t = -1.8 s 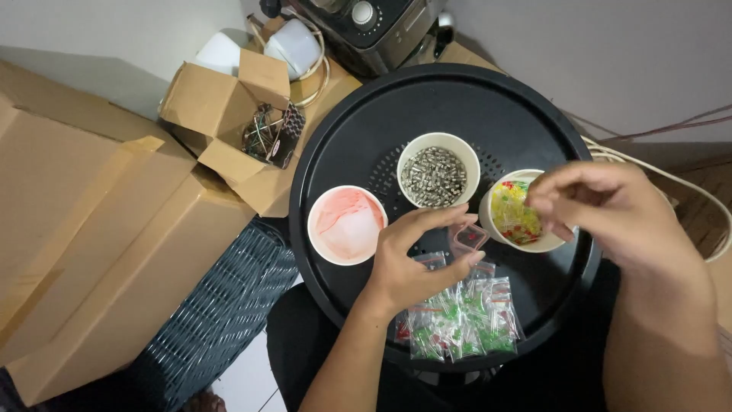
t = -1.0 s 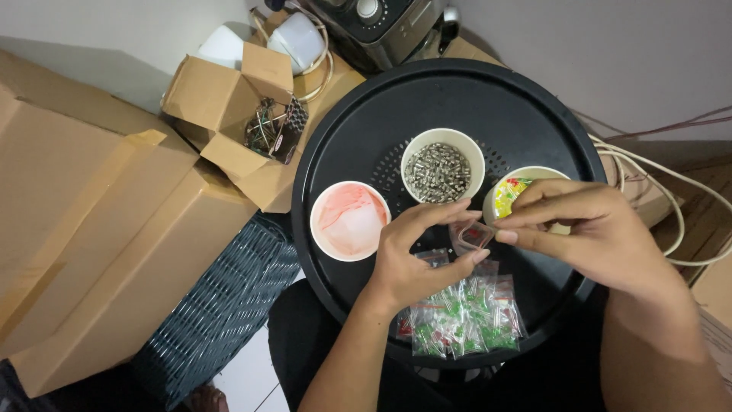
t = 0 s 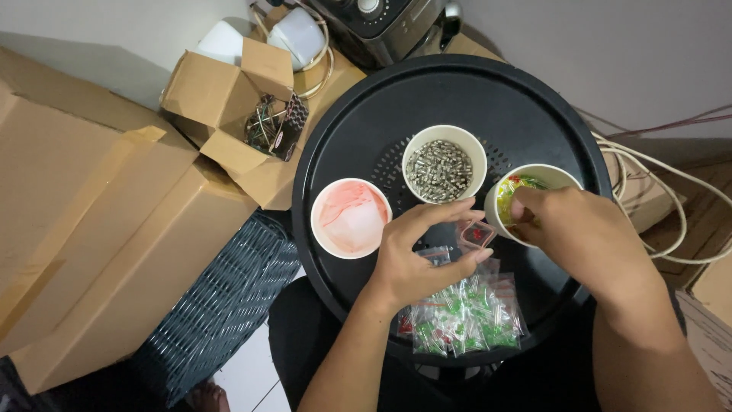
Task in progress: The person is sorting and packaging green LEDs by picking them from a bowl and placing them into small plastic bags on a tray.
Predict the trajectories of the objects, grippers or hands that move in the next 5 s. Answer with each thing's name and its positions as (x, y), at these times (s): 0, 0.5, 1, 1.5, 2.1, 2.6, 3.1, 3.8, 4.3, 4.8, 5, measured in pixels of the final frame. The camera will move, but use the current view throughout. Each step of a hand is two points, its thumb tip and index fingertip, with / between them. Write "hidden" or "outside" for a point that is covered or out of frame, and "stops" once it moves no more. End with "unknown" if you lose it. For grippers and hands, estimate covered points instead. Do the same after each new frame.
red LED: hidden hidden (514, 216) (493, 234) hidden hidden hidden hidden hidden hidden hidden
right hand: (512, 227)/(529, 228) (516, 228)/(523, 225) (538, 229)/(515, 222) (508, 246)/(492, 235) (512, 243)/(503, 217) (510, 208)/(509, 211) (518, 210)/(508, 220) (518, 205)/(531, 215) (515, 205)/(518, 208) (510, 212)/(536, 194) (526, 205)/(581, 182)

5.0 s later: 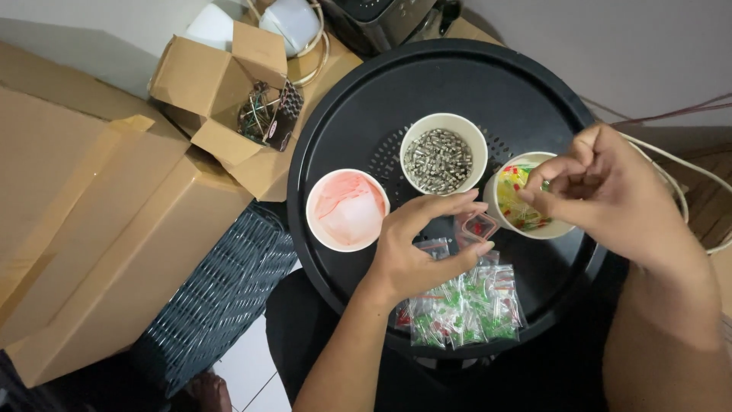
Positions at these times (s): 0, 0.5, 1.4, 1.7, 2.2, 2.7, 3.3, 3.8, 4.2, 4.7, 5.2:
small zip bag of red LEDs: (477, 228) (478, 226) (457, 210) (462, 211) (467, 182) (467, 182) (473, 182) (478, 185) (482, 191) (480, 187) (479, 185)
red LED: (518, 189) (488, 214) hidden hidden hidden hidden hidden hidden hidden hidden hidden
left hand: (485, 243)/(477, 193) (488, 247)/(475, 190) (443, 211)/(435, 161) (450, 213)/(439, 155) (463, 214)/(459, 202) (463, 214)/(459, 200) (452, 205)/(461, 201) (456, 205)/(464, 200) stops
right hand: (529, 197)/(586, 173) (497, 220)/(564, 196) (479, 219)/(473, 173) (476, 220)/(463, 205) (490, 195)/(478, 187) (491, 192)/(481, 190) (493, 194)/(483, 194) (491, 194)/(484, 198) (488, 194)/(489, 203) (477, 216)/(476, 170) (484, 216)/(481, 168)

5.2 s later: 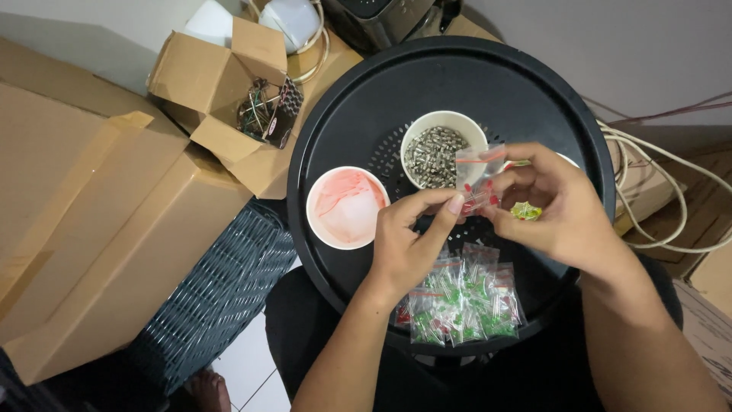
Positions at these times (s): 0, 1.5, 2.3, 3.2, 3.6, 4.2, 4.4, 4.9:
small zip bag of red LEDs: (479, 182) (469, 183) (460, 182) (472, 191) (475, 193) (473, 192) (475, 195) (474, 187)
left hand: (459, 203)/(468, 197) (469, 207)/(473, 198) (465, 198)/(461, 192) (474, 205)/(468, 196) (468, 208)/(467, 196) (466, 208)/(465, 198) (468, 207)/(464, 200) (461, 209)/(461, 192)
right hand: (484, 213)/(481, 165) (478, 197)/(476, 194) (475, 198)/(471, 192) (479, 210)/(484, 204) (484, 209)/(480, 215) (482, 218)/(482, 213) (487, 214)/(488, 214) (481, 215)/(480, 193)

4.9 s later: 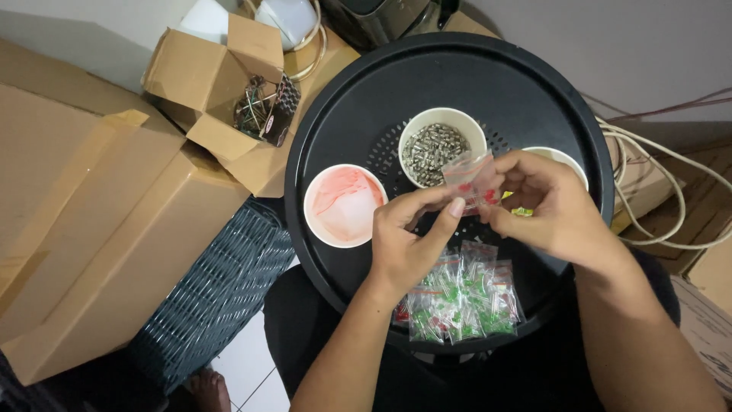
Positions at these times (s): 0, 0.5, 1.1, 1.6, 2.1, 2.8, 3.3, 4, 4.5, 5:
small zip bag of red LEDs: (472, 184) (469, 180) (469, 181) (471, 179) (481, 188) (471, 203) (474, 207) (486, 244) (474, 253) (483, 257)
left hand: (460, 206)/(459, 190) (457, 201)/(460, 186) (459, 202)/(461, 188) (463, 205)/(464, 188) (470, 213)/(471, 194) (457, 205)/(452, 201) (465, 203)/(457, 205) (473, 226)/(466, 223) (482, 251)/(467, 227) (475, 243)/(480, 243)
right hand: (480, 212)/(479, 190) (480, 206)/(478, 180) (480, 199)/(474, 182) (481, 194)/(480, 186) (499, 177)/(490, 165) (478, 206)/(474, 199) (481, 207)/(484, 200) (497, 226)/(498, 220) (486, 239)/(482, 231) (487, 244)/(490, 235)

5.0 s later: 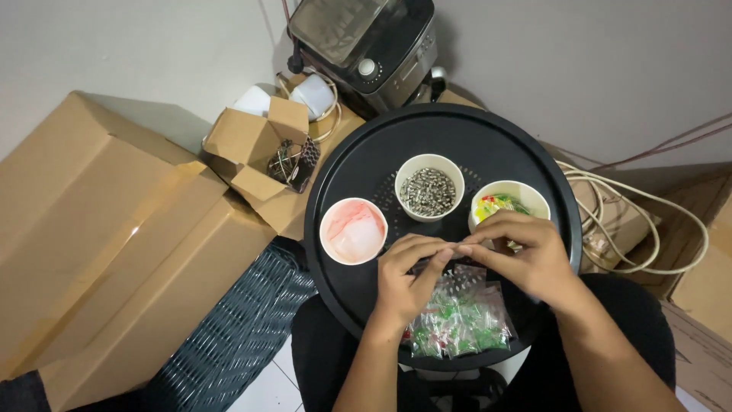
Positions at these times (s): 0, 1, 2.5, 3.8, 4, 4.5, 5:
small zip bag of red LEDs: (455, 252) (439, 257) (408, 312) (409, 318) stops
left hand: (451, 246)/(456, 247) (425, 247)/(424, 247) (395, 299)/(385, 315) (390, 234)/(389, 227) (372, 232)/(369, 228) (338, 233)/(327, 230) (345, 228)/(347, 225)
right hand: (463, 248)/(464, 241) (458, 263)/(452, 255) (410, 315)/(408, 305) (438, 234)/(437, 233) (424, 238)/(423, 231) (371, 249)/(374, 243) (391, 242)/(395, 236)

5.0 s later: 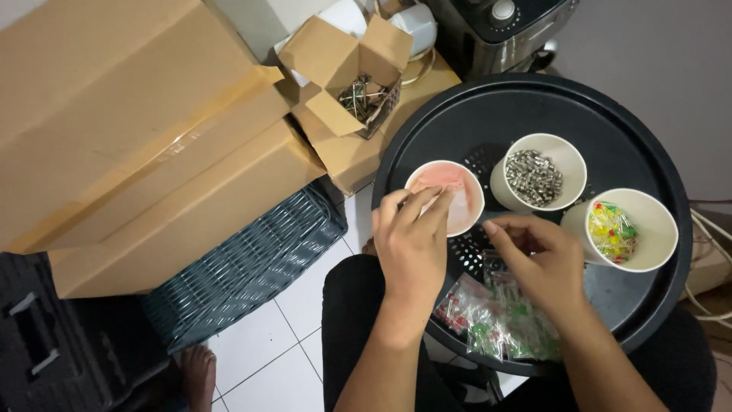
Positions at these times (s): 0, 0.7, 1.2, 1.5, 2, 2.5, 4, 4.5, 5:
empty clear zip bag: (455, 206) (504, 223) (589, 197) (616, 185) (592, 201) (583, 209) (607, 232) (591, 231) (594, 235)
left hand: (445, 197)/(451, 193) (507, 221)/(495, 195) (585, 190)/(577, 172) (613, 170)/(594, 161) (623, 230)/(614, 184) (591, 223)/(593, 191) (616, 220)/(612, 213) (569, 235)/(596, 198) (635, 291)/(630, 194)
right hand: (485, 226)/(490, 220) (525, 223)/(523, 218) (603, 188)/(609, 180) (648, 178)/(655, 173) (610, 222)/(613, 209) (623, 232)/(600, 219) (627, 226)/(620, 218) (627, 233)/(623, 220) (616, 237)/(616, 213)

